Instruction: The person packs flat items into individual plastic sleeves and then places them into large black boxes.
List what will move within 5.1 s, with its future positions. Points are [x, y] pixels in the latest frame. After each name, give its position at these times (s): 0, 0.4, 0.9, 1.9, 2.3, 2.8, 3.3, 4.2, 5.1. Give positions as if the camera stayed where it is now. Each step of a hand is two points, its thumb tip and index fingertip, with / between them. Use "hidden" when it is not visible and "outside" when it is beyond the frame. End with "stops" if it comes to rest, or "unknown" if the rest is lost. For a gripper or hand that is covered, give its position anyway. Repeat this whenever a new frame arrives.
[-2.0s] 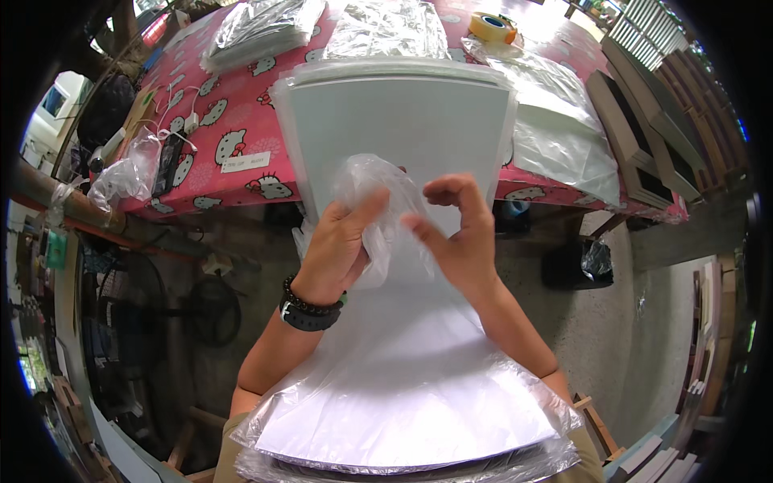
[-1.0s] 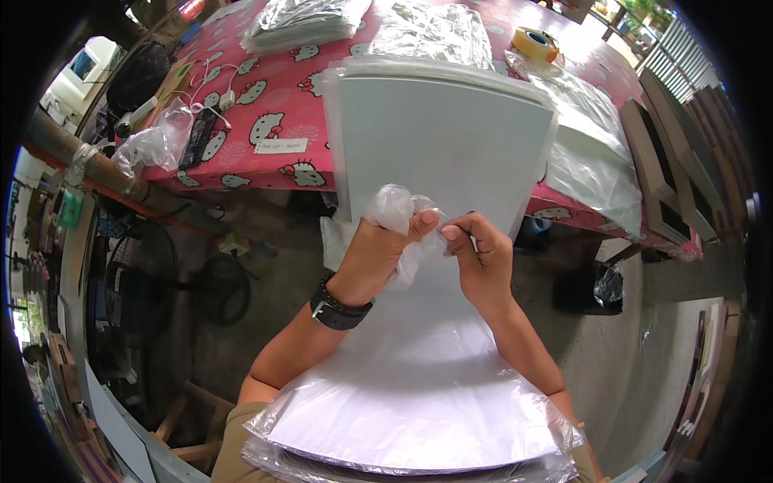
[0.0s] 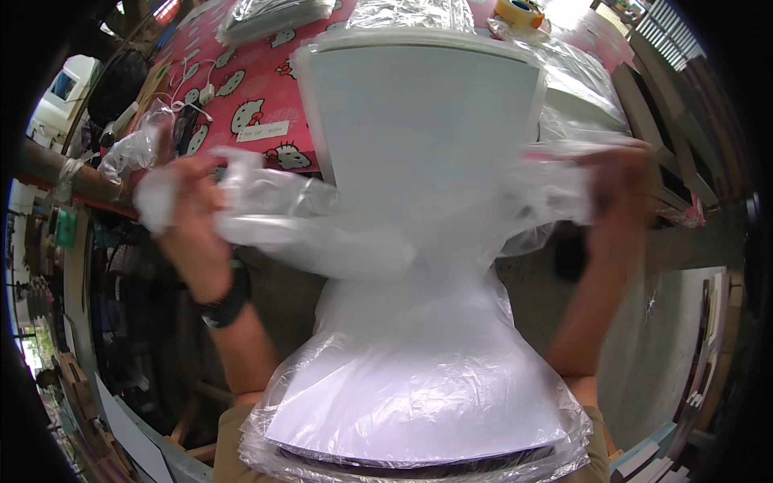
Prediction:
bunch of clear plastic sleeves: [248, 211] [212, 196] [204, 184] [323, 263] [278, 253] [244, 245] [275, 272] [291, 221] [393, 219]
clear plastic sleeve: [525, 205] [366, 262] [362, 252] [424, 192] [425, 212] [423, 159] [430, 374] [407, 372] [413, 372]
left hand: [212, 184]/[214, 163] [252, 191]/[296, 198] [217, 175]/[257, 146] [302, 207]/[316, 202] [345, 252]/[347, 244] [180, 231]/[169, 226] [257, 399]/[294, 407] [327, 257]/[337, 246] [413, 188]/[419, 175]
right hand: [625, 171]/[614, 167] [486, 338]/[477, 330] [533, 323]/[496, 300] [534, 220]/[526, 209] [491, 252]/[491, 241] [507, 225]/[516, 206] [475, 283]/[464, 271] [459, 283]/[453, 267] [432, 192]/[436, 191]

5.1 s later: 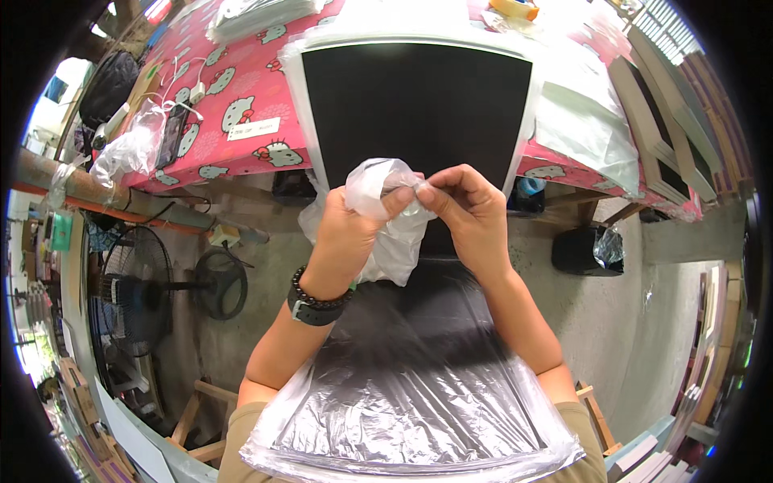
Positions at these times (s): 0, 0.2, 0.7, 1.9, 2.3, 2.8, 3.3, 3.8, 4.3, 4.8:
bunch of clear plastic sleeves: [384, 217] [384, 222] [387, 230] [192, 216] [232, 188] [295, 218] [234, 241] [313, 182] [298, 251] [319, 240]
clear plastic sleeve: hidden hidden hidden [535, 208] [376, 262] [466, 312] [422, 250] [429, 112] [415, 165] [407, 354]
left hand: [403, 186]/[410, 171] [416, 193]/[414, 185] [416, 195]/[415, 195] [191, 201]/[176, 174] [262, 194]/[304, 187] [286, 270]/[303, 236] [285, 247]/[308, 226] [304, 78]/[307, 41] [266, 173]/[275, 172] [337, 265]/[336, 263]
right hand: [423, 189]/[428, 188] [421, 191]/[428, 198] [429, 193]/[434, 204] [593, 187]/[583, 179] [500, 364]/[489, 353] [575, 263]/[554, 266] [571, 215]/[555, 190] [537, 97]/[539, 66] [542, 182]/[530, 167] [485, 260]/[483, 256]

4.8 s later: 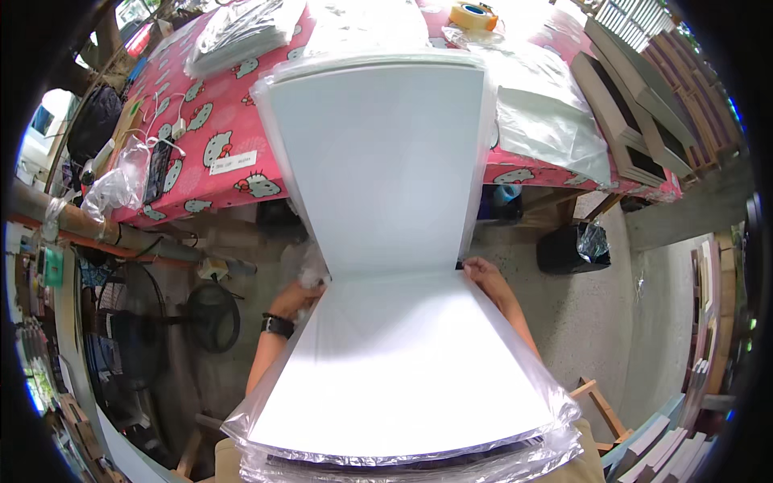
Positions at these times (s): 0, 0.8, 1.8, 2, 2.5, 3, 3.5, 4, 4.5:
large open album with black and white pages: [394, 272] [391, 208] [391, 208] [391, 208] [391, 208] [391, 208] [391, 208] [391, 257] [391, 265]
bunch of clear plastic sleeves: [304, 266] [279, 216] [347, 229] [349, 218] [205, 240] [198, 225] [184, 222] [280, 207] [268, 273]
clear plastic sleeve: hidden hidden hidden [418, 180] [558, 197] [344, 264] [371, 263] [402, 95] [397, 221]
left hand: [323, 288]/[322, 287] [280, 178]/[325, 157] [367, 221]/[374, 217] [341, 222]/[363, 213] [135, 252]/[133, 234] [222, 242]/[245, 220] [239, 270]/[251, 223] [275, 127]/[268, 98] [273, 243]/[276, 242]
right hand: [465, 270]/[464, 267] [416, 281]/[416, 270] [397, 214]/[404, 216] [412, 203]/[413, 206] [612, 179]/[592, 187] [500, 350]/[482, 349] [504, 330]/[461, 317] [499, 114]/[498, 87] [506, 226]/[493, 211]

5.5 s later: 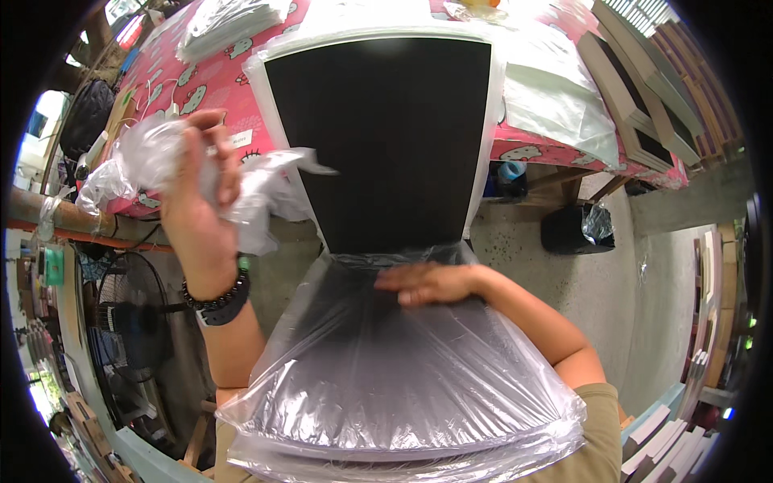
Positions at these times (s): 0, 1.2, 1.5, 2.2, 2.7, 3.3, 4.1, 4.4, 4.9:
large open album with black and white pages: [393, 254] [393, 254] [393, 254] [393, 254] [393, 254] [392, 249] [390, 237] [397, 257] [394, 258]
bunch of clear plastic sleeves: [223, 175] [375, 227] [375, 212] [331, 189] [308, 287] [318, 197] [281, 285] [309, 251] [215, 260]
clear plastic sleeve: hidden hidden hidden [399, 236] [449, 268] [365, 114] [388, 212] [398, 272] [382, 147]
left hand: [188, 134]/[222, 114] [383, 172]/[404, 179] [358, 188]/[380, 183] [414, 229]/[397, 182] [341, 302]/[347, 308] [292, 106]/[268, 73] [271, 243]/[275, 236] [313, 268]/[316, 259] [155, 234]/[143, 236]
right hand: [410, 306]/[385, 287] [437, 157]/[437, 160] [460, 159]/[434, 146] [474, 136]/[468, 140] [509, 162]/[503, 146] [527, 109]/[518, 65] [512, 199]/[501, 180] [474, 242]/[471, 241] [495, 196]/[488, 166]

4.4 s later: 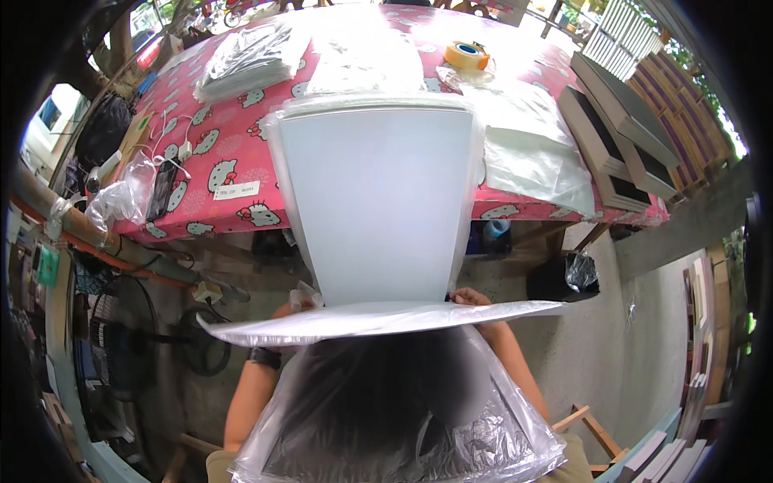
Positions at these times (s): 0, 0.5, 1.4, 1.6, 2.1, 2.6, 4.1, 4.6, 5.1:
large open album with black and white pages: [386, 308] [385, 306] [383, 299] [382, 289] stops
bunch of clear plastic sleeves: [304, 297] [215, 293] [288, 292] [279, 288] [278, 223] [322, 236] [352, 288] [362, 287] [378, 148]
clear plastic sleeve: [386, 320] [379, 208] [384, 398] [388, 393] stops
left hand: [307, 313]/[311, 306] [162, 259]/[149, 258] [305, 313]/[306, 311] [272, 291]/[271, 289] [280, 196]/[317, 158] [353, 215]/[368, 205] [214, 249]/[252, 235] [214, 267]/[237, 239] [277, 149]/[271, 118]
right hand: [458, 296]/[456, 294] [474, 252]/[470, 225] [456, 304]/[447, 299] [468, 307]/[460, 295] [395, 304]/[393, 293] [387, 216]/[385, 218] [503, 259]/[488, 256] [496, 278]/[473, 270] [478, 143]/[483, 121]

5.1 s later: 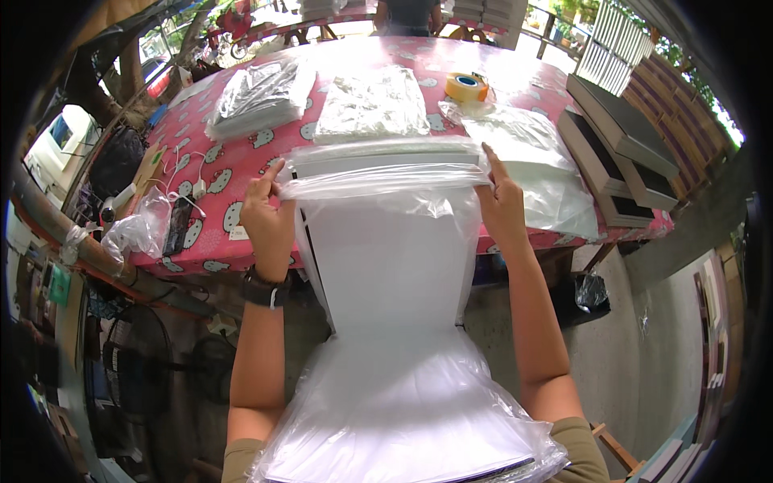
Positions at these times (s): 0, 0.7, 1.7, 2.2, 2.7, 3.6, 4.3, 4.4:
bunch of clear plastic sleeves: [384, 193] [393, 298] [408, 436] [423, 404] stops
left hand: [288, 197]/[281, 168] [308, 302]/[314, 300] [334, 339]/[333, 344] [268, 365]/[308, 339] [342, 366]/[347, 350] [370, 372]/[384, 355] [369, 367]/[378, 347] [370, 367]/[378, 348]
right hand: [478, 183]/[482, 161] [492, 303]/[483, 297] [463, 324]/[460, 329] [511, 352]/[483, 339] [446, 350]/[441, 338] [498, 210]/[503, 210] [600, 200]/[594, 197] [603, 201]/[596, 198]

